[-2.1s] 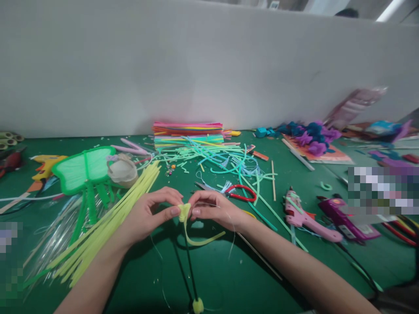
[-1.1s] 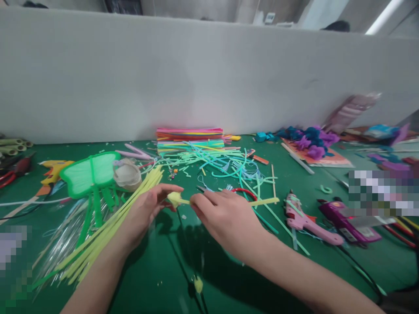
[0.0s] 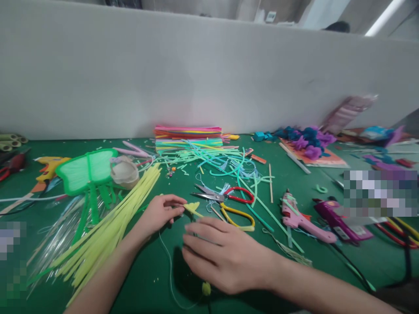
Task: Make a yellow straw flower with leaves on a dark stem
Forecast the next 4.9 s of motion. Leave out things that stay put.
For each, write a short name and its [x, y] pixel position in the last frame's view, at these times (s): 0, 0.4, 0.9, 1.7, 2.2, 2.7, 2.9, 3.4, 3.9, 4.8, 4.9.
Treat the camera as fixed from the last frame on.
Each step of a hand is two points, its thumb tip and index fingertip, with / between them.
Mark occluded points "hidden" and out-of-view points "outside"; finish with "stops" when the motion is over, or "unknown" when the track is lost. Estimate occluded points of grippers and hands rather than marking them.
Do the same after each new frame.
dark stem with yellow straw flower and leaves: [191, 213] [189, 243] [184, 247] [184, 246] [180, 246] [183, 248] [183, 247] [183, 248] [183, 251] [194, 250] [194, 253]
yellow straw strip: [198, 216] [202, 246] [195, 254] [189, 261] [170, 257] [180, 261] [181, 259] [201, 251] [160, 169] [168, 183] [168, 183]
scissors with red and yellow handles: [226, 201] [227, 200] [233, 180] [230, 198] [215, 194] [212, 193] [213, 194] [212, 195] [213, 196] [222, 202] [222, 202]
left hand: [188, 208]/[188, 205] [183, 200]/[182, 200] [183, 202]/[183, 202] [179, 199]/[183, 199] [180, 202]/[183, 202] [178, 202]/[183, 201] [177, 202]/[183, 199] [176, 198]/[184, 197] [177, 202]/[183, 200] [183, 205]/[187, 206] [184, 206]/[187, 207]
right hand: [202, 258]/[194, 253] [250, 212]/[241, 197] [237, 193]/[235, 177] [239, 198]/[230, 193] [219, 192]/[211, 185] [215, 192]/[209, 182] [219, 187]/[211, 184] [212, 185]/[214, 183] [213, 186]/[215, 187] [197, 197]/[200, 199] [190, 205]/[194, 209]

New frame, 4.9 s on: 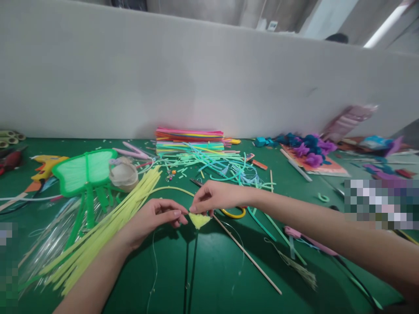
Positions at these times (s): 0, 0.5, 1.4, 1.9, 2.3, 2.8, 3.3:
dark stem with yellow straw flower and leaves: [194, 263] [190, 265] [186, 264] [184, 252] [181, 256] [178, 265] [181, 263]
left hand: [184, 212]/[187, 212] [182, 214]/[182, 213] [179, 208]/[179, 209] [173, 200]/[173, 200] [176, 201]/[175, 203] [181, 213]/[177, 220] [183, 213]/[180, 219]
right hand: [191, 211]/[194, 215] [187, 217]/[188, 220] [182, 214]/[188, 215] [191, 193]/[195, 206] [191, 208]/[195, 213] [183, 218]/[190, 222] [182, 218]/[185, 224]

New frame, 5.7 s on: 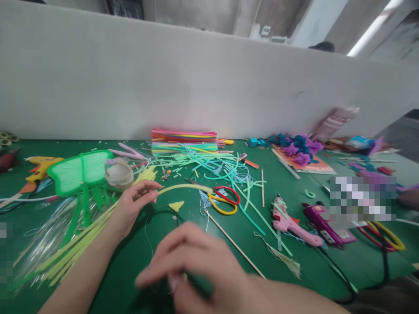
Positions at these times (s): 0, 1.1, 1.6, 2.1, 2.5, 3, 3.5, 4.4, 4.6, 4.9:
dark stem with yellow straw flower and leaves: [179, 220] [178, 272] [179, 270] [185, 275] [193, 254] [196, 260] stops
yellow straw strip: [183, 186] [196, 207] [197, 210] [199, 213] [218, 197] [197, 202] [198, 215] stops
left hand: [158, 191]/[160, 187] [178, 216]/[177, 213] [171, 217]/[176, 214] [178, 213]/[178, 213] [173, 198]/[173, 194] [177, 215]/[180, 205] [180, 224]/[178, 220] [175, 215]/[175, 218] [177, 213]/[177, 212] [181, 220]/[183, 216]
right hand: [180, 255]/[157, 252] [200, 205]/[198, 204] [202, 206]/[200, 209] [204, 206]/[202, 210] [221, 197]/[211, 198] [203, 205]/[203, 216] [203, 206]/[205, 218] [198, 218]/[193, 216] stops

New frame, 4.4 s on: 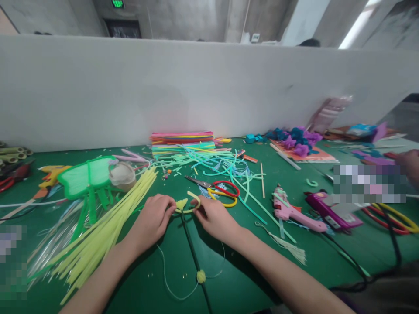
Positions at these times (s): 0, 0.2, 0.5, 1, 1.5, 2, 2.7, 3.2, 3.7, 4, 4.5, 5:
yellow straw strip: [196, 206] [197, 205] [197, 204] [197, 206] [197, 205] [196, 198] [178, 190] [177, 200] [173, 196] [175, 195] [175, 192] [173, 213]
left hand: [174, 207]/[175, 210] [175, 204]/[176, 205] [180, 210]/[182, 207] [179, 206]/[183, 208] [181, 211]/[187, 207] [182, 206]/[185, 207] [182, 208]/[185, 208] [182, 208]/[184, 210] [180, 209]/[182, 210] [183, 208]/[186, 210] [185, 210]/[188, 210] [186, 212]/[187, 213]
right hand: [197, 209]/[193, 208] [196, 209]/[192, 208] [197, 209]/[192, 208] [195, 213]/[189, 209] [195, 212]/[189, 208] [197, 207]/[191, 200] [191, 205]/[188, 203] [193, 201]/[190, 203] [191, 203]/[189, 204] [191, 204]/[188, 205] [191, 205]/[189, 205] [192, 206]/[182, 207]

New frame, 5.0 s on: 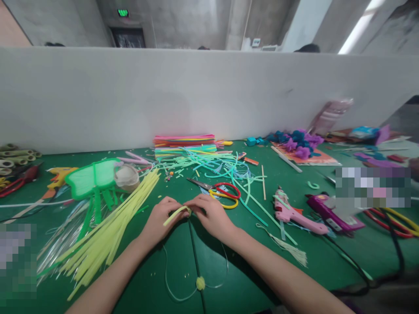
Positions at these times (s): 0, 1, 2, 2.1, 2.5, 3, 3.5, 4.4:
dark stem with yellow straw flower and leaves: [194, 247] [194, 245] [194, 245] [194, 245] [192, 242] [193, 240] [189, 237] [197, 246]
yellow straw strip: [175, 214] [167, 207] [171, 215] [168, 216] [166, 214] [162, 221] [164, 216] [159, 220]
left hand: [188, 213]/[189, 213] [181, 208]/[182, 208] [187, 213]/[188, 212] [186, 211]/[187, 212] [183, 210]/[184, 212] [183, 211]/[183, 214] [183, 209]/[182, 205] [185, 210]/[183, 204]
right hand: [193, 207]/[184, 207] [193, 206]/[194, 208] [192, 207]/[192, 207] [192, 206]/[192, 207] [195, 207]/[195, 209] [197, 205]/[198, 206] [199, 202]/[200, 203] [195, 213]/[193, 200]

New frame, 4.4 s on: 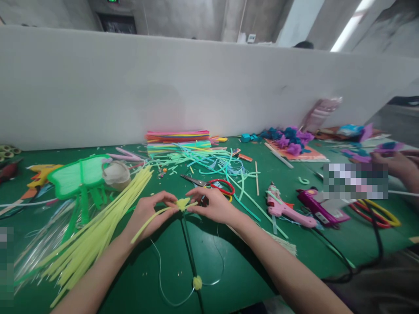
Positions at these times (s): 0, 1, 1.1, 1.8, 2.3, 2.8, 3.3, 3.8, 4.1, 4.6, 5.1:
yellow straw strip: [151, 219] [146, 215] [147, 213] hidden hidden hidden [144, 248] stops
left hand: [177, 208]/[176, 202] [181, 202]/[177, 203] [178, 201]/[174, 197] [187, 211]/[184, 211] [186, 212]/[186, 212] [184, 212]/[188, 214] [189, 211]/[185, 201] [186, 211]/[186, 202] [186, 211]/[186, 206] stops
right hand: [188, 210]/[187, 197] [189, 213]/[186, 201] [189, 212]/[186, 201] [192, 213]/[185, 203] [190, 210]/[190, 211] [193, 208]/[191, 210] [190, 211]/[190, 202] [190, 211]/[188, 203] [190, 209]/[187, 202] [192, 205]/[192, 211] [193, 204]/[190, 209]

